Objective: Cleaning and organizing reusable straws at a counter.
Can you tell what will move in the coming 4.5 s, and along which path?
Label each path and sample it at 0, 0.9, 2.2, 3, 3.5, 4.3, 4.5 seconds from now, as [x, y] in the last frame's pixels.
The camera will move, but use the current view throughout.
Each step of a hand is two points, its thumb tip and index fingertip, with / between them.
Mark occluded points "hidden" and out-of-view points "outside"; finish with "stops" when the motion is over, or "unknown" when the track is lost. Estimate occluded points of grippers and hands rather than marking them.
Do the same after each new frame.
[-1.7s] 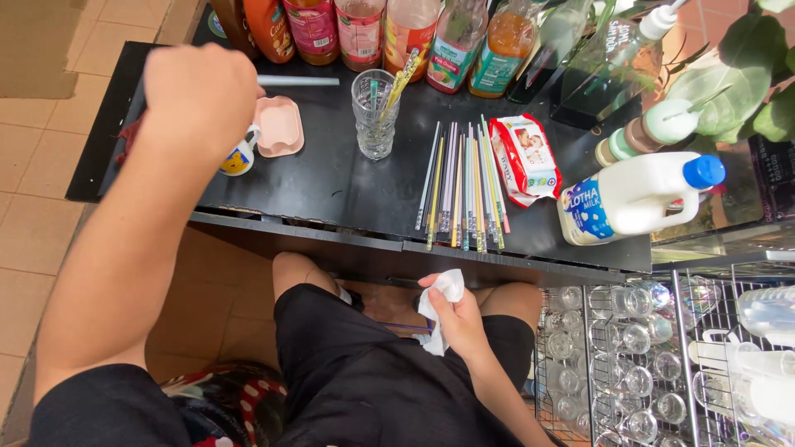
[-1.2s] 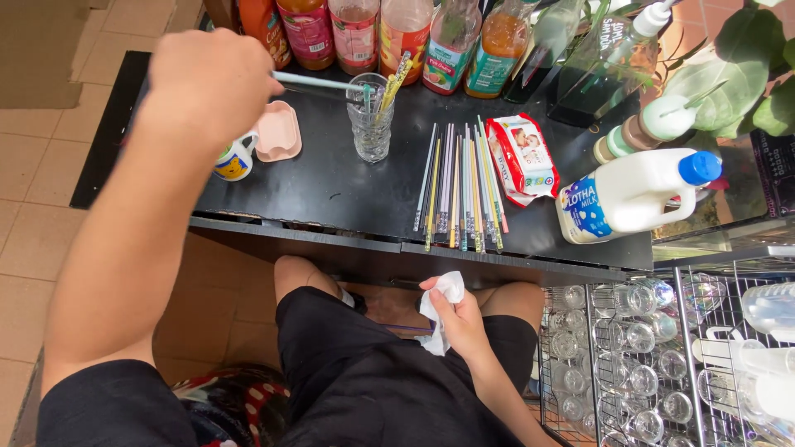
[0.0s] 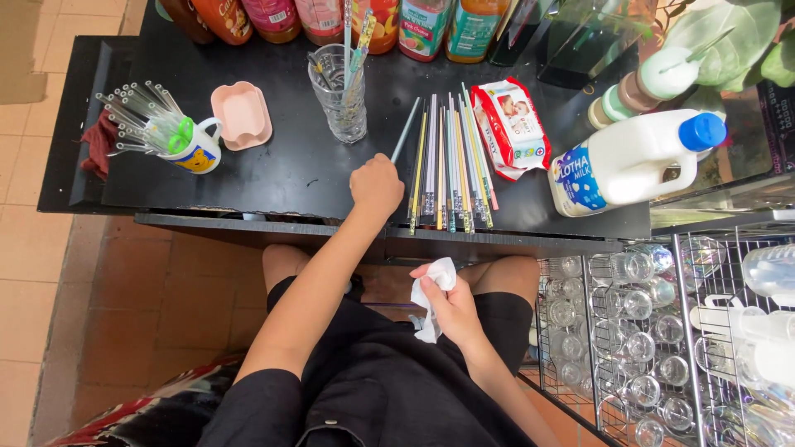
crumpled white wet wipe: [434, 293] [419, 297] [425, 299] [421, 301] [416, 304] [424, 300] [433, 304]
blue-grey straw: [397, 151] [243, 75] hidden hidden hidden hidden hidden
yellow and black straw bunch: [417, 173] [417, 173] [402, 157] [393, 152] [259, 38] [332, 54] [332, 54]
left hand: [392, 182]/[379, 171] [234, 95]/[213, 89] [395, 180]/[382, 169] [379, 179]/[382, 173] [200, 54]/[186, 54] [423, 160]/[412, 158] [426, 172]/[409, 171]
right hand: [424, 280]/[415, 276] [409, 285]/[399, 283] [416, 287]/[408, 283] [410, 289]/[402, 288] [406, 290]/[396, 289] [415, 288]/[405, 286] [425, 290]/[416, 288]

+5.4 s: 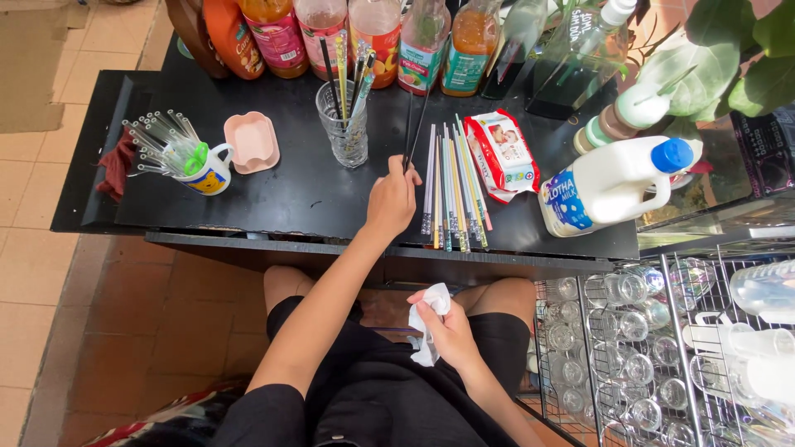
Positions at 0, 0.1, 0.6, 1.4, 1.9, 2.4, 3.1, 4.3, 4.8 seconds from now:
pair of thin black straws: [411, 143] [409, 159] [310, 67] [320, 102] hidden hidden hidden hidden hidden
pair of lilac straws: [430, 179] [430, 179] [430, 179] [430, 179] [427, 179] [406, 166] [364, 168] [317, 108] [317, 108]
beige straw: hidden hidden hidden [437, 194] [437, 194] [437, 194] [437, 194] [437, 194] [419, 171]
left hand: [409, 174]/[405, 169] [407, 181]/[406, 177] [278, 111]/[283, 105] [315, 79]/[306, 45] [430, 186]/[424, 180] [398, 192]/[388, 182] [353, 191]/[355, 184] [434, 189]/[423, 181] [416, 199]/[407, 181]
right hand: [420, 305]/[411, 303] [419, 305]/[410, 303] [413, 305]/[404, 305] [416, 305]/[407, 304] [419, 303]/[411, 301] [415, 302]/[407, 300] [403, 305]/[394, 304] [408, 304]/[400, 302] [415, 306]/[407, 303]

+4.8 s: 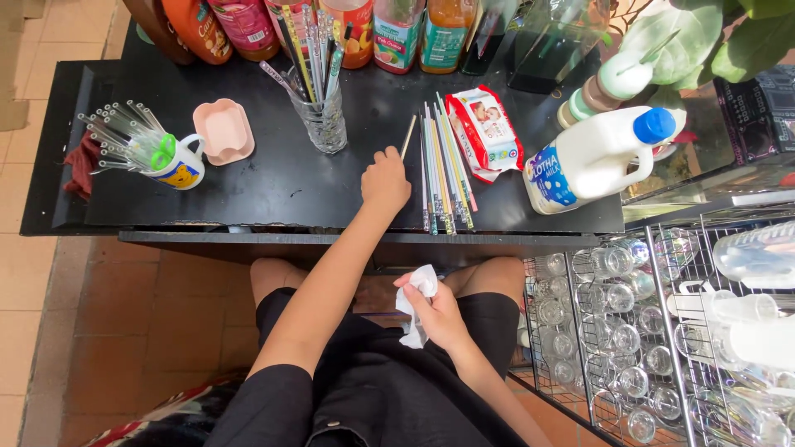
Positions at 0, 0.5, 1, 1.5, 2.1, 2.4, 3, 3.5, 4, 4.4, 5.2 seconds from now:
beige straw: [404, 151] [366, 141] [258, 59] [266, 70] hidden hidden hidden hidden hidden hidden hidden
lilac straw: [424, 176] [424, 176] [424, 176] [424, 176] [424, 176] [423, 175] [395, 125] [345, 135] [249, 55] [308, 80] hidden
left hand: [403, 181]/[392, 162] [377, 158]/[377, 158] [217, 99]/[231, 116] [253, 76]/[216, 68] [425, 154]/[425, 146] [431, 178]/[418, 167] [390, 158]/[388, 147] [343, 153]/[344, 143] [214, 47]/[210, 57] [301, 49]/[301, 45] [428, 185]/[407, 167]
right hand: [406, 288]/[398, 287] [399, 290]/[391, 288] [398, 290]/[391, 289] [402, 286]/[394, 287] [404, 283]/[395, 284] [424, 283]/[414, 283] [410, 286]/[401, 286] [404, 288]/[395, 288] [392, 293]/[383, 292] [404, 289]/[394, 291] [410, 289]/[400, 290]

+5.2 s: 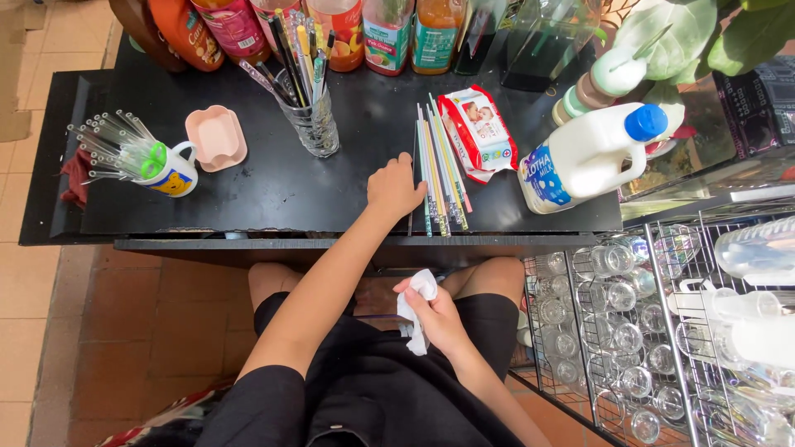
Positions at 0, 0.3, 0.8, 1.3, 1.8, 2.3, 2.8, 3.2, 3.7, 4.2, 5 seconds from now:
crumpled white wet wipe: [416, 305] [412, 306] [414, 307] [407, 309] [408, 309] [405, 309] [395, 309] [408, 309] [411, 307] [419, 307] [409, 311]
thin black straw brush: [414, 178] [411, 177] [397, 182] [381, 188] [387, 170] [345, 176] [216, 81] hidden hidden hidden hidden
mint green straw: [424, 180] [423, 178] [405, 153] [428, 191] [402, 152] [377, 171] [235, 85] [214, 83] hidden hidden hidden
pair of lilac straws: hidden hidden hidden [431, 162] [431, 162] [431, 162] [431, 162] [431, 162] [431, 162] [422, 162] [383, 133]
left hand: [425, 186]/[404, 168] [420, 185]/[405, 164] [406, 182]/[396, 166] [425, 177]/[405, 168] [408, 175]/[397, 174] [391, 181]/[391, 181] [205, 115]/[204, 123] [222, 79]/[171, 73] [337, 66]/[325, 55] [426, 174]/[411, 172] [383, 158]/[383, 160]
right hand: [407, 291]/[397, 293] [404, 293]/[394, 293] [405, 293]/[395, 293] [397, 296]/[388, 298] [399, 296]/[389, 296] [395, 297]/[385, 298] [383, 298]/[374, 301] [399, 295]/[388, 298] [401, 294]/[392, 296] [411, 293]/[401, 293] [400, 298]/[390, 299]

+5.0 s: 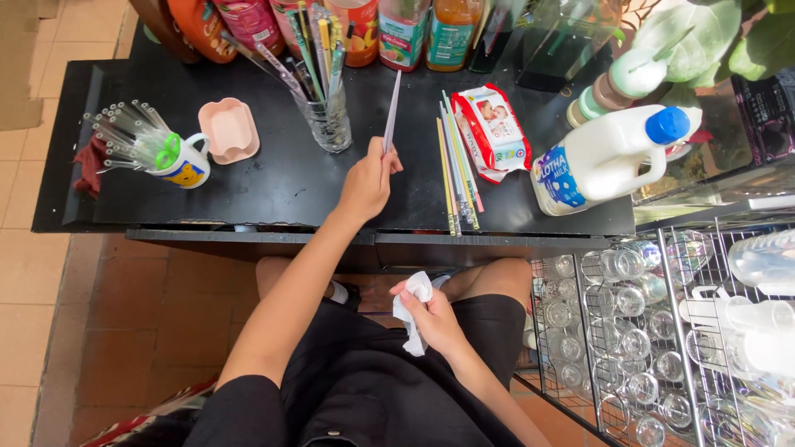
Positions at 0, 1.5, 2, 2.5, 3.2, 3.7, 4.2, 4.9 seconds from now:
pair of lilac straws: [390, 128] [239, 39] [262, 41] [283, 42] [277, 53] [277, 53] [277, 53] hidden
yellow and pink straw bunch: [447, 178] [447, 178] [447, 178] [447, 178] [436, 171] [423, 144] [393, 149] [294, 64]
left hand: [390, 152]/[390, 155] outside unknown

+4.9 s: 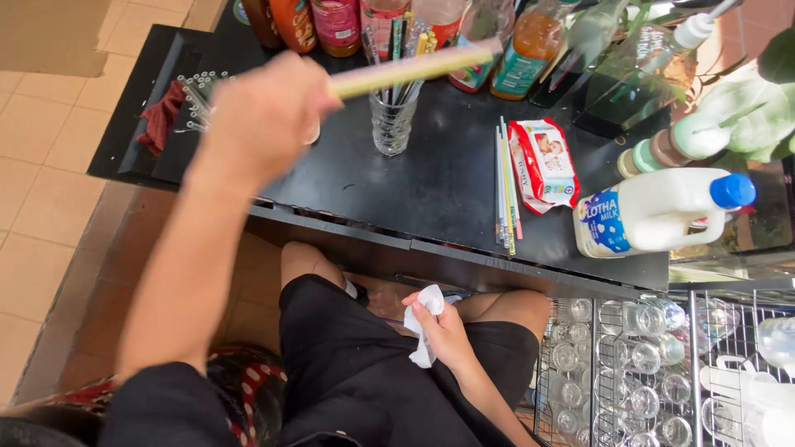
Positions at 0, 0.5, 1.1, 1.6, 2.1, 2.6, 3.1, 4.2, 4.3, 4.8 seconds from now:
crumpled white wet wipe: [424, 320] [428, 324] [437, 322] [462, 321] [457, 321] [439, 323] [429, 317] [435, 323] [436, 322] [447, 329]
yellow and pink straw bunch: [391, 73] [382, 79] [372, 85] stops
pale blue and black straw bunch: [499, 186] [499, 186] [499, 186] [490, 195] [451, 155] [433, 162] [438, 144] hidden hidden hidden
right hand: [415, 306]/[405, 306] [421, 305]/[410, 304] [430, 308]/[421, 306] [461, 303]/[451, 300] [454, 304]/[444, 301] [433, 307]/[423, 305] [421, 302]/[412, 301] [429, 306]/[417, 306] [430, 309]/[420, 307] [442, 315]/[433, 312]

